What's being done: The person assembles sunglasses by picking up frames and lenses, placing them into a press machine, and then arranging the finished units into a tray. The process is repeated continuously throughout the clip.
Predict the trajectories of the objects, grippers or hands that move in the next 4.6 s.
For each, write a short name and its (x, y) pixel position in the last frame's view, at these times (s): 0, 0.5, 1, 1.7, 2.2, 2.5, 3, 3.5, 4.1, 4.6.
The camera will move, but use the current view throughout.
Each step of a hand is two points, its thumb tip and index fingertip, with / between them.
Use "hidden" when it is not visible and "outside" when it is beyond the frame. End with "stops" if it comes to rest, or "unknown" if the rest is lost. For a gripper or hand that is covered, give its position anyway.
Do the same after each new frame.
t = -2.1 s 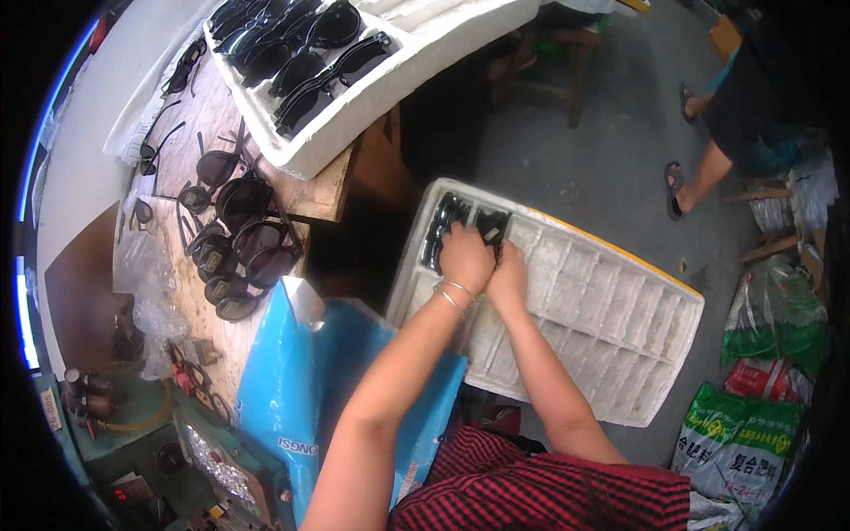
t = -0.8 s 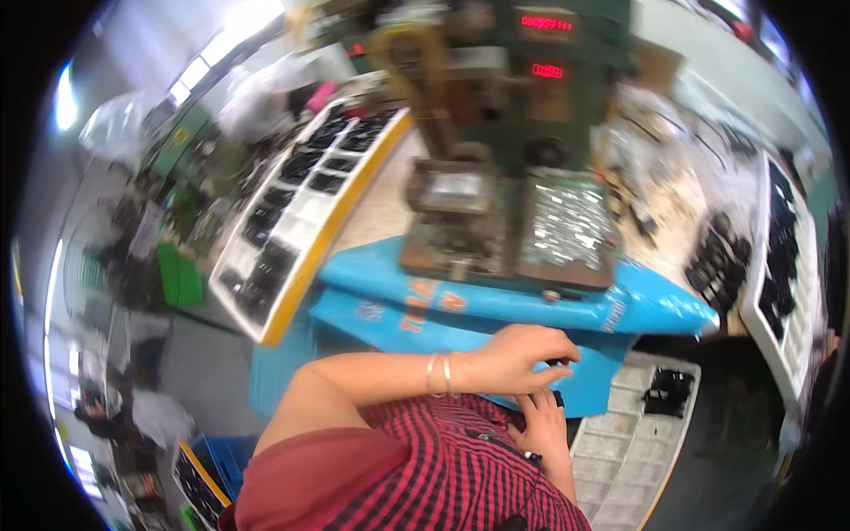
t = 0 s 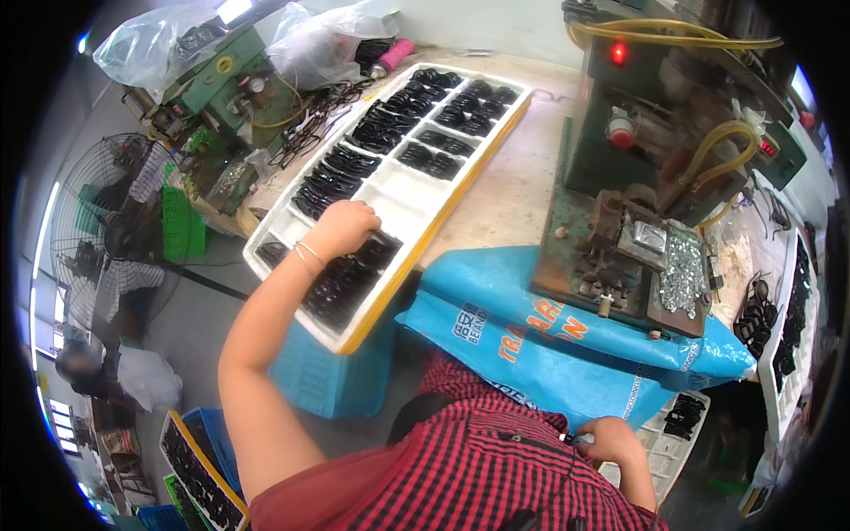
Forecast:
black sunglasses front: hidden (582, 314) (609, 300) (586, 376) stops
black sunglasses front: hidden hidden hidden hidden hidden (412, 188) (612, 124) (646, 286) (655, 285) (655, 285)
black sunglasses front: hidden hidden hidden hidden hidden hidden (418, 196) (418, 196) (418, 196) (396, 190)
left hand: (366, 228)/(366, 228) (607, 299)/(619, 295) (631, 280)/(644, 279) (494, 238)/(504, 223) (359, 236)/(368, 230) (399, 182)/(397, 175) (594, 123)/(589, 91) (623, 292)/(629, 295) (531, 212)/(539, 198) (399, 204)/(399, 192)
right hand: (587, 442)/(587, 431) (672, 300)/(685, 294) (693, 275)/(697, 272) (687, 269)/(689, 263) (687, 287)/(689, 278) (669, 242)/(677, 219) (650, 226)/(663, 200) (668, 276)/(678, 268) (690, 279)/(693, 275) (684, 286)/(689, 279)

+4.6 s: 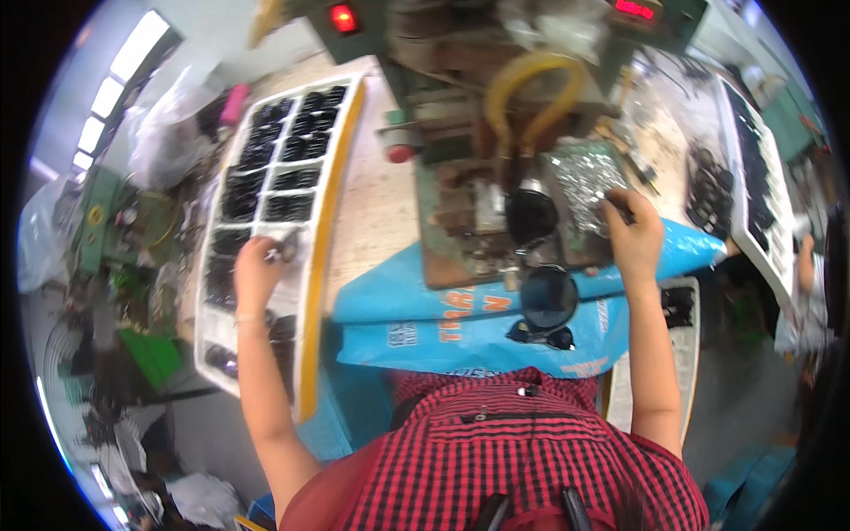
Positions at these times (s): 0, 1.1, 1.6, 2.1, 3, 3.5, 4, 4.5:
black sunglasses front: (276, 250) (519, 265) (583, 231) (542, 309) stops
black sunglasses front: hidden hidden hidden (278, 327) (355, 154) (423, 208) (529, 266) (545, 252)
left hand: (285, 260)/(280, 249) (504, 274)/(513, 276) (534, 272)/(539, 276) (272, 321)/(276, 316) (342, 173)/(302, 118) (395, 195)/(348, 146) (494, 272)/(508, 267) (527, 277)/(524, 277)
right hand: (606, 206)/(610, 195) (582, 202)/(585, 179) (613, 194)/(612, 183) (602, 183)/(602, 170) (522, 185)/(537, 143) (548, 239)/(540, 152) (595, 203)/(601, 192) (614, 188)/(616, 180)

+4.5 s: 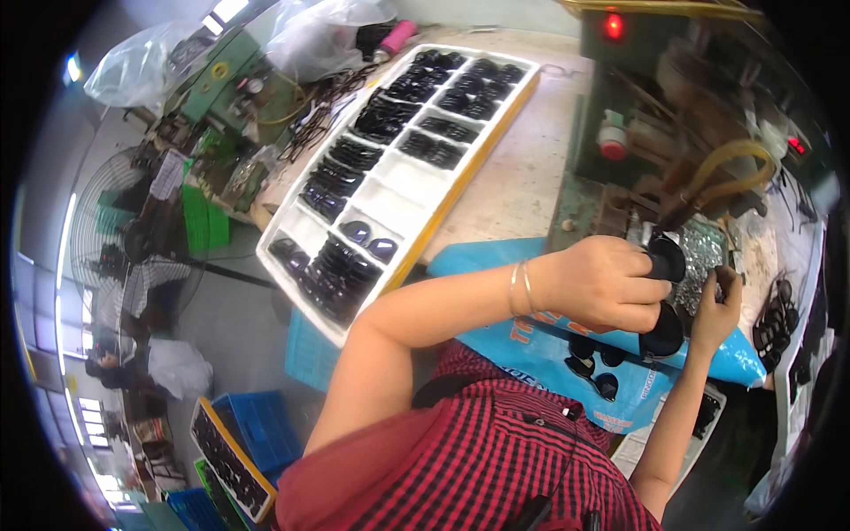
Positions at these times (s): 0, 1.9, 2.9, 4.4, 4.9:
black sunglasses front: (369, 240) (636, 296) (666, 299) hidden hidden
black sunglasses front: hidden hidden (347, 265) (620, 294) (673, 290)
left hand: (638, 310)/(640, 308) (623, 291)/(641, 292) (351, 261)/(357, 257) (621, 299)/(631, 305) (637, 313)/(651, 310)
right hand: (712, 274)/(716, 267) (686, 264)/(695, 248) (705, 264)/(709, 257) (685, 270)/(694, 253) (708, 269)/(710, 260)

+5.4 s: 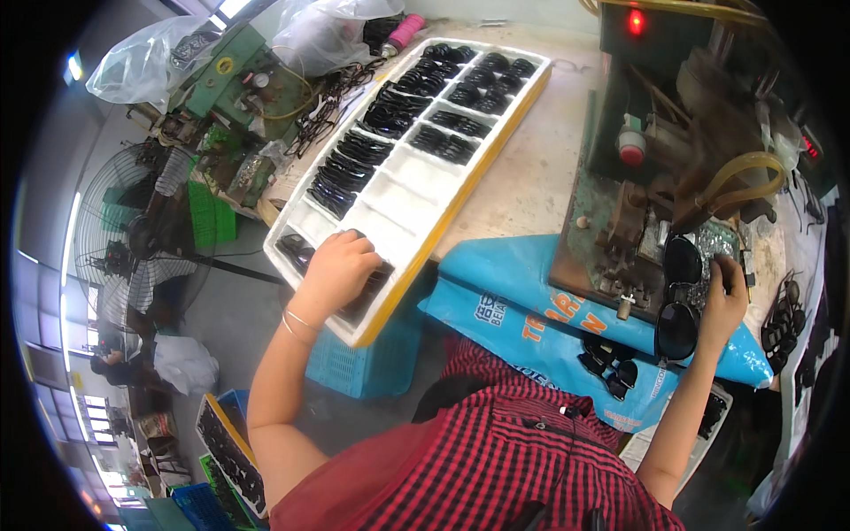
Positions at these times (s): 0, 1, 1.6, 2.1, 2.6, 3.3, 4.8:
black sunglasses front: (365, 260) (651, 136) (658, 129) (646, 179) (664, 297) (642, 274) (647, 306)
left hand: (372, 267)/(376, 265) (644, 151)/(633, 100) (649, 142)/(642, 102) (635, 186)/(624, 120) (629, 295)/(640, 295) (615, 286)/(633, 286) (662, 291)/(659, 323)
right hand: (716, 269)/(719, 257) (689, 238)/(716, 212) (676, 228)/(714, 190) (671, 239)/(686, 206) (707, 277)/(716, 261) (708, 260)/(710, 253) (673, 231)/(691, 204)

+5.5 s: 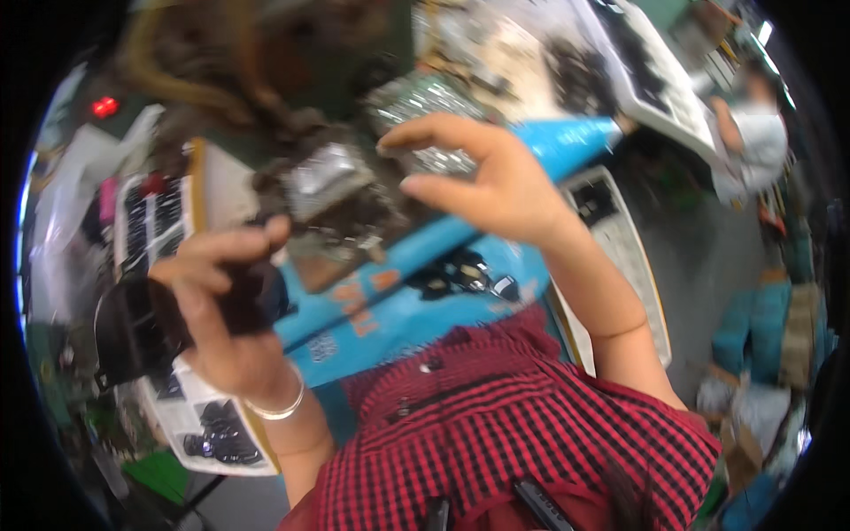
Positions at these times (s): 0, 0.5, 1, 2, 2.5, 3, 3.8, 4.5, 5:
bunch of black sunglasses fronts: hidden (479, 280) (485, 303) (499, 244) (449, 285) (384, 308) (432, 281) (527, 280) (506, 229)
left hand: (183, 273)/(221, 270) (469, 314)/(461, 306) (486, 327)/(486, 313) (522, 262)/(508, 253) (478, 320)/(475, 313) (420, 335)/(410, 323) (458, 305)/(451, 305) (543, 290)/(555, 298) (514, 227)/(532, 228)
right hand: (422, 185)/(404, 141) (496, 314)/(499, 288) (509, 307)/(503, 299) (586, 273)/(579, 277) (514, 257)/(510, 245) (460, 293)/(448, 268) (512, 295)/(509, 267) (561, 291)/(549, 272) (596, 269)/(547, 291)

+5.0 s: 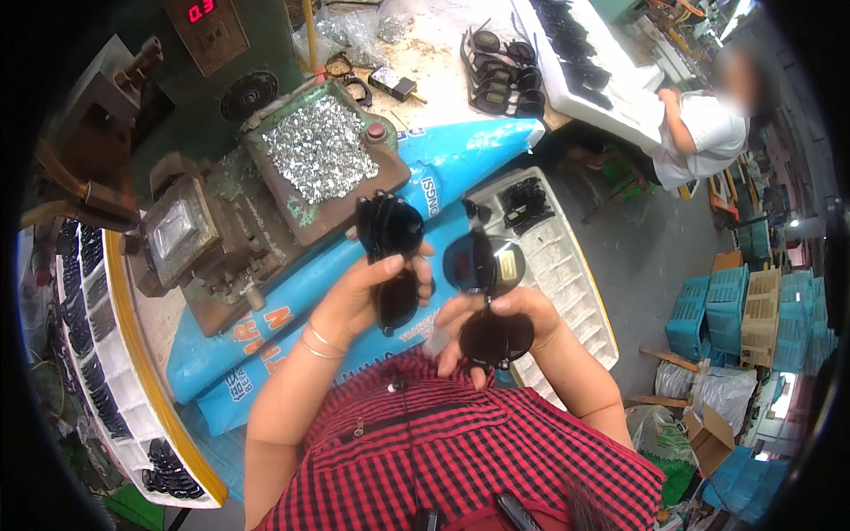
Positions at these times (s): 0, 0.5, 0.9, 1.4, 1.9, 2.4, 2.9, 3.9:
bunch of black sunglasses fronts: (392, 255) (451, 287) (421, 279) (451, 280) (443, 258) (478, 209) (514, 263) (531, 231)
left hand: (397, 255)/(425, 249) (446, 284)/(472, 305) (431, 290)/(449, 286) (442, 281)/(459, 267) (450, 288)/(462, 251) (498, 246)/(494, 214) (501, 293)/(499, 271) (461, 213)/(460, 206)
right hand: (495, 298)/(437, 327) (482, 315)/(495, 298) (512, 267)/(501, 250) (458, 268)/(458, 249) (569, 176)/(598, 108) (551, 189)/(564, 144) (513, 261)/(513, 254) (530, 223)/(537, 229)

